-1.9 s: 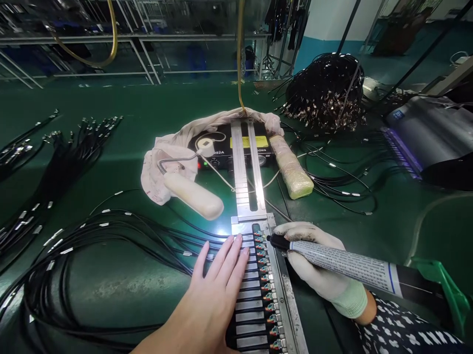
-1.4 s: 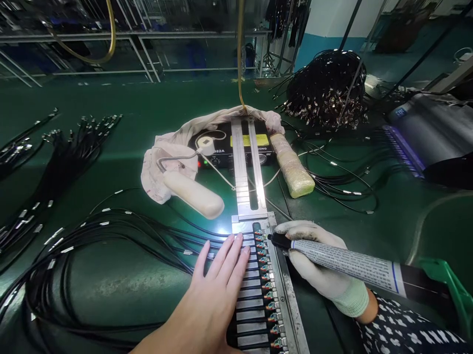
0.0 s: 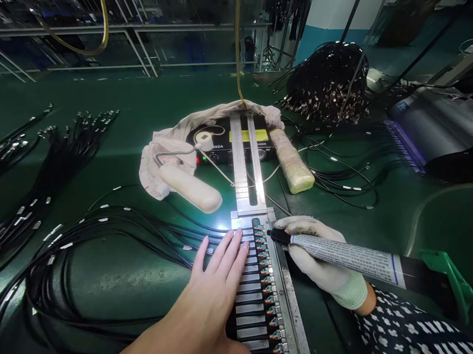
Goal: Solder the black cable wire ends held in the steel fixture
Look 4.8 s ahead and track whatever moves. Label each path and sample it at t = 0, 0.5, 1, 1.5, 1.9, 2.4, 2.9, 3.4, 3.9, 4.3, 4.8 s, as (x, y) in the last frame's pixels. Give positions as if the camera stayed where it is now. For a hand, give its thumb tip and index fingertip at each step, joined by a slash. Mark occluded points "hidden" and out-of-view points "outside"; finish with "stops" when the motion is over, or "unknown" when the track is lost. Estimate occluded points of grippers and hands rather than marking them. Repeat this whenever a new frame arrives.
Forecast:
black dispenser pen with printed white label: (358, 261) (358, 262) (363, 275) (364, 272) (364, 272) (362, 268) (366, 271) (366, 271) (371, 275) (374, 286) (372, 280)
right hand: (289, 243)/(287, 234) (290, 243)/(289, 232) (290, 252)/(289, 242) (291, 254)/(289, 243) (292, 252)/(290, 243) (289, 248)/(289, 239) (291, 250)/(290, 240) (290, 251)/(290, 242) (295, 252)/(296, 240) (296, 262)/(293, 251) (295, 260)/(292, 249)

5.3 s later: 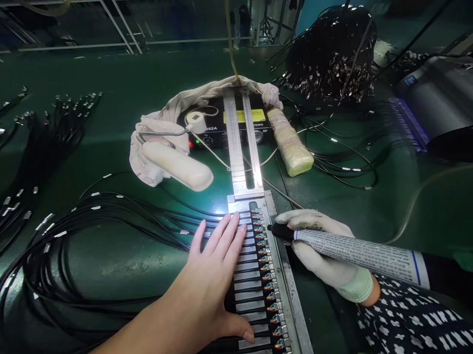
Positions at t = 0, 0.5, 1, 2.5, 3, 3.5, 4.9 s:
black dispenser pen with printed white label: (370, 256) (367, 255) (375, 285) (374, 272) (381, 291) (387, 292) (387, 293)
right hand: (292, 239)/(290, 229) (292, 240)/(292, 228) (290, 258)/(290, 245) (291, 251)/(291, 239) (295, 265)/(294, 250) stops

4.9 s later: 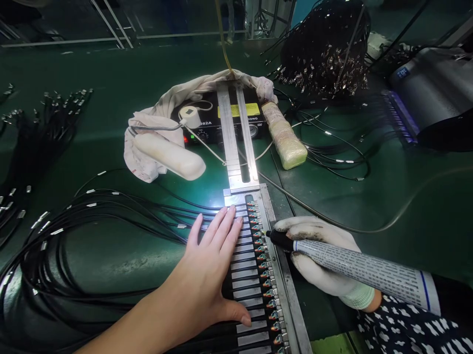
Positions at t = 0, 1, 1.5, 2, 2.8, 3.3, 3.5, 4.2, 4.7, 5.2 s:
black dispenser pen with printed white label: (372, 272) (370, 269) (371, 267) (372, 266) (408, 297) (377, 282) (379, 282) (385, 286) (381, 281) (383, 280)
right hand: (290, 253)/(288, 239) (290, 249)/(289, 236) (289, 251)/(288, 237) (289, 250)/(288, 236) (302, 262)/(303, 246) (290, 259)/(291, 244) (292, 261)/(292, 246) (294, 265)/(294, 251) (293, 260)/(293, 246) (295, 260)/(295, 244)

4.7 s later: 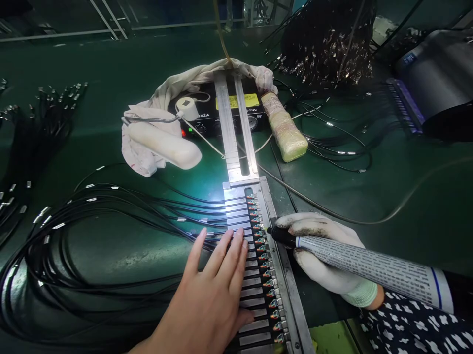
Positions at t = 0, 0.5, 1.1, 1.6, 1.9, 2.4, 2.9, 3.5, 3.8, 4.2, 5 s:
black dispenser pen with printed white label: (380, 269) (382, 269) (389, 287) (392, 288) (391, 288) (388, 283) (408, 300) (397, 303) (400, 306) (402, 308) (398, 301)
right hand: (292, 251)/(292, 236) (294, 250)/(294, 234) (296, 259)/(293, 243) (297, 265)/(295, 249) (298, 264)/(296, 249) (297, 259)/(294, 244) (305, 267)/(304, 251) (298, 273)/(297, 257) (298, 276)/(297, 258) (300, 278)/(299, 260) (300, 273)/(299, 257)

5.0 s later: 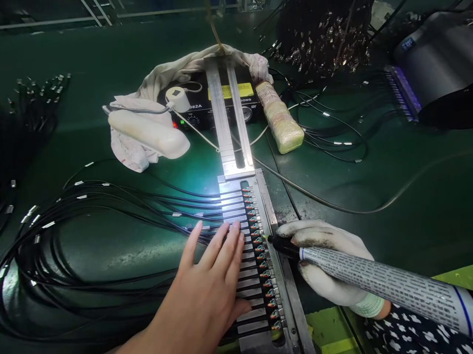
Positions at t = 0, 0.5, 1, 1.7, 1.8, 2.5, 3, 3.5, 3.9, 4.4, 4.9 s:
black dispenser pen with printed white label: (392, 285) (391, 282) (406, 319) (404, 310) (404, 310) (404, 307) (397, 299) (428, 342) (410, 329) (414, 331) (417, 333)
left hand: (260, 296)/(247, 238) (263, 296)/(247, 238) (265, 328)/(254, 266) (262, 323)/(256, 266) (263, 322)/(256, 265) (263, 322)/(256, 266) (263, 322)/(256, 266) (261, 326)/(255, 267) (264, 349)/(258, 281) stops
right hand: (296, 263)/(295, 247) (295, 259)/(293, 241) (300, 284)/(297, 261) (299, 281)/(296, 260) (299, 282)/(296, 260) (297, 279)/(296, 258) (296, 270)/(294, 253) (318, 298)/(316, 273) (301, 288)/(298, 268) (302, 296)/(300, 271) (304, 296)/(301, 274)

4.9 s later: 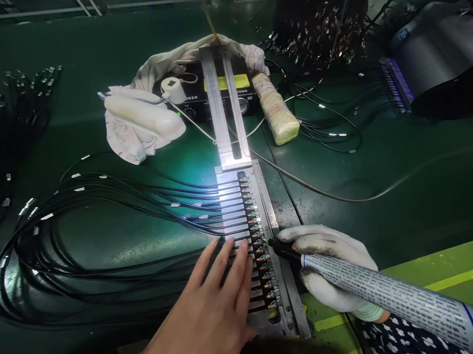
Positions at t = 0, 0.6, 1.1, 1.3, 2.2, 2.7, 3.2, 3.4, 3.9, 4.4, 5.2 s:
black dispenser pen with printed white label: (396, 296) (390, 288) (396, 291) (411, 308) (404, 312) (404, 312) (405, 311) (404, 311) (397, 303) (395, 299) (410, 322)
right hand: (297, 274)/(294, 253) (293, 268)/(291, 248) (298, 269)/(296, 246) (309, 279)/(307, 257) (300, 280)/(297, 262) (300, 281)/(297, 262) (301, 281)/(299, 263) (303, 279)/(298, 262) (302, 277)/(297, 260) (300, 278)/(298, 258) (307, 292)/(305, 265)

